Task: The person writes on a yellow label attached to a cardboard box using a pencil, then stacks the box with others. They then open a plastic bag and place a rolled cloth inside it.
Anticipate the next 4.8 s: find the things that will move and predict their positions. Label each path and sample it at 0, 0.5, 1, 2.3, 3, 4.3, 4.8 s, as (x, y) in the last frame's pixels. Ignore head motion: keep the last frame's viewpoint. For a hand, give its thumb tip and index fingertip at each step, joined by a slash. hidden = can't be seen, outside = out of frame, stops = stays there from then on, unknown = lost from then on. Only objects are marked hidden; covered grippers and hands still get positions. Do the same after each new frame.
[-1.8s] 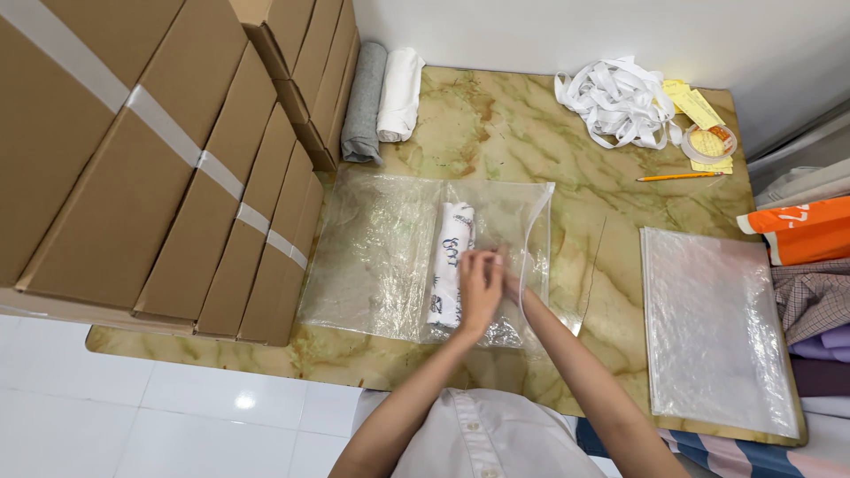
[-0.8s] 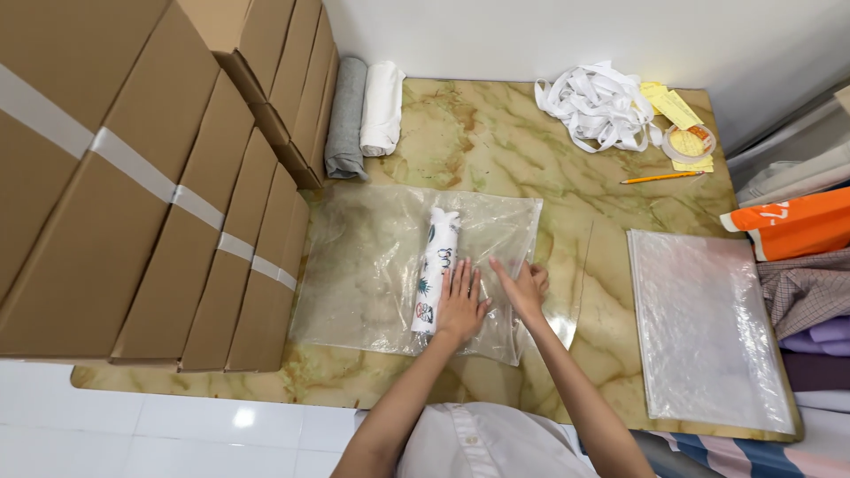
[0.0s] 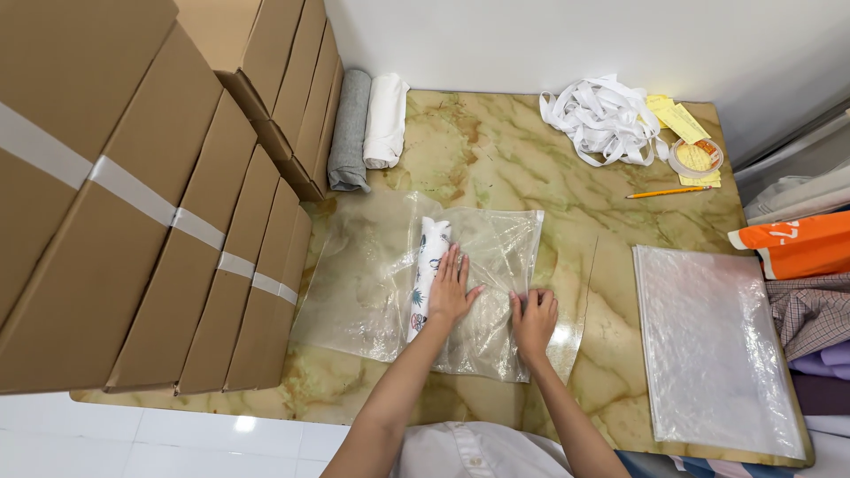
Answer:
rolled white printed cloth: (429, 278) (418, 281) (407, 276) (393, 276) (391, 276) (363, 275) (354, 267)
left hand: (489, 287)/(467, 257) (481, 290)/(470, 265) (471, 288)/(450, 267) (451, 297)/(440, 274) (431, 297)/(435, 280) (418, 288)/(399, 268) (411, 269)/(401, 246)
right hand: (511, 292)/(526, 299) (513, 292)/(523, 302) (520, 294)/(532, 295) (489, 292)/(493, 272) (501, 282)/(502, 262) stops

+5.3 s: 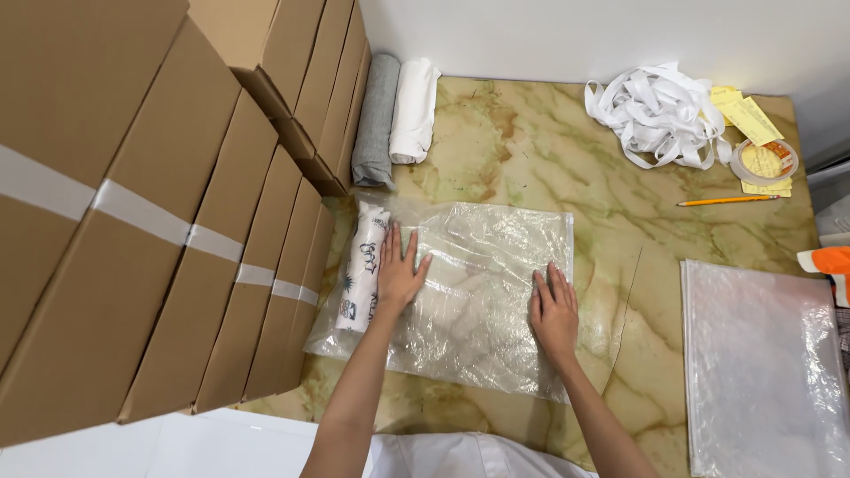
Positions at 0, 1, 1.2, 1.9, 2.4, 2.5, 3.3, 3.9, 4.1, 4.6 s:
clear plastic zip bag: (452, 293) (453, 294) (456, 296) (460, 300) (452, 294) (450, 294) (448, 298) (448, 290) (443, 288) (429, 295)
left hand: (431, 253)/(415, 230) (425, 251)/(406, 227) (418, 239)/(395, 217) (408, 306)/(389, 283) (407, 318)/(396, 293) (403, 318)/(392, 293) (402, 317)/(390, 291) (404, 311)/(392, 286) (412, 298)/(400, 281) (518, 314)/(523, 301)
right hand: (535, 293)/(534, 272) (539, 293)/(537, 270) (540, 295)/(536, 273) (543, 296)/(541, 274) (511, 302)/(511, 276) (521, 300)/(526, 273) (485, 241)/(497, 215) (548, 311)/(562, 308) (541, 309)/(546, 301) (531, 278)/(558, 252)

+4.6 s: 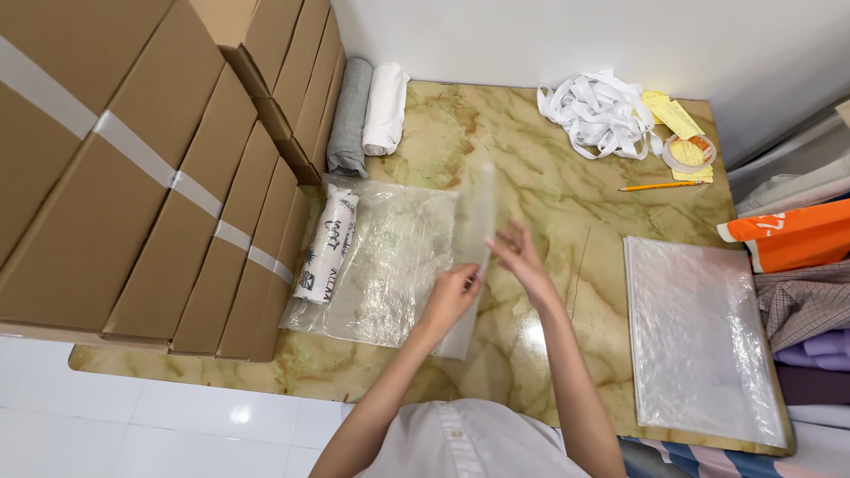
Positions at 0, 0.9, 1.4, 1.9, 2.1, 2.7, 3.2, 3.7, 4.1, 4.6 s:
clear plastic zip bag: (396, 263) (398, 277) (400, 273) (399, 263) (397, 264) (385, 258) (391, 247) (413, 253) (421, 260) (422, 259)
left hand: (479, 281)/(483, 270) (453, 243)/(454, 246) (411, 221)/(414, 225) (362, 211)/(365, 212) (379, 215)/(369, 194) (391, 258)/(394, 254) (473, 247)/(470, 232) (369, 297)/(366, 292) (343, 329)/(332, 347) (379, 313)/(379, 316)
right hand: (486, 239)/(512, 222) (452, 249)/(447, 237) (484, 260)/(484, 258) (538, 302)/(539, 303) (518, 297)/(524, 283) (492, 241)/(491, 233) (503, 245)/(501, 242) (454, 246)/(454, 242) (413, 203)/(421, 180) (425, 193)/(437, 189)

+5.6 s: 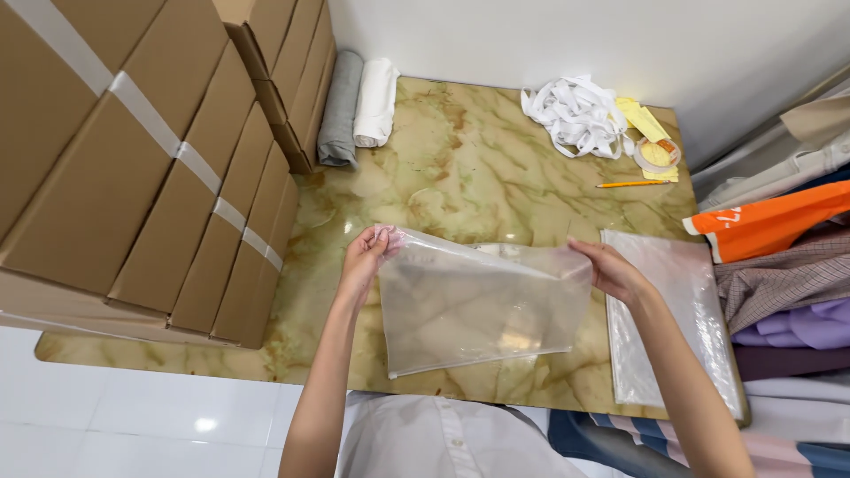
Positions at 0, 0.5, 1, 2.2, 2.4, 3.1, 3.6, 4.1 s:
clear plastic zip bag: (481, 300) (465, 181) (452, 245) (443, 238) (445, 232) (453, 243) stops
rolled white printed cloth: (408, 190) (456, 171) (455, 226) (449, 209) (444, 203) (459, 213) stops
left hand: (387, 230)/(392, 227) (367, 135)/(366, 133) (371, 277)/(372, 285) (377, 217)/(371, 213) (398, 213)/(394, 197) (439, 254)/(429, 233) (434, 253)/(417, 232) (438, 230)/(432, 209)
right hand: (571, 242)/(563, 249) (583, 126)/(577, 138) (539, 277)/(533, 291) (509, 208)/(514, 202) (482, 217)/(488, 199) (471, 261)/(476, 237) (498, 255)/(514, 236) (516, 256)/(521, 244)

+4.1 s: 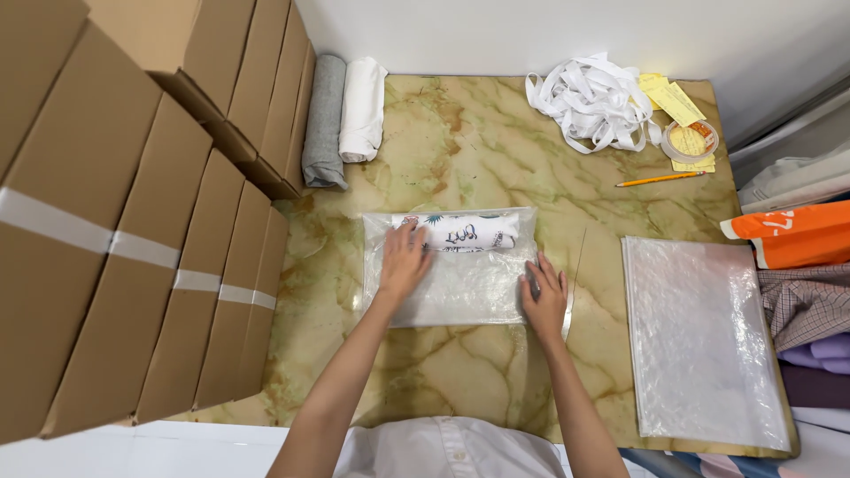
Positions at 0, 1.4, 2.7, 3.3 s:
clear plastic zip bag: (452, 267) (332, 299) (211, 370) (211, 370)
rolled white printed cloth: (457, 232) (293, 274) (163, 354) (163, 354)
plain flat cardboard box: (186, 48) (186, 48) outside (135, 7)
left hand: (433, 252)/(424, 228) (311, 280)/(275, 261) (112, 210)/(132, 194) (136, 201)/(156, 187)
right hand: (521, 277)/(526, 262) (505, 241)/(519, 225) (195, 77)/(218, 106) (244, 73)/(268, 101)

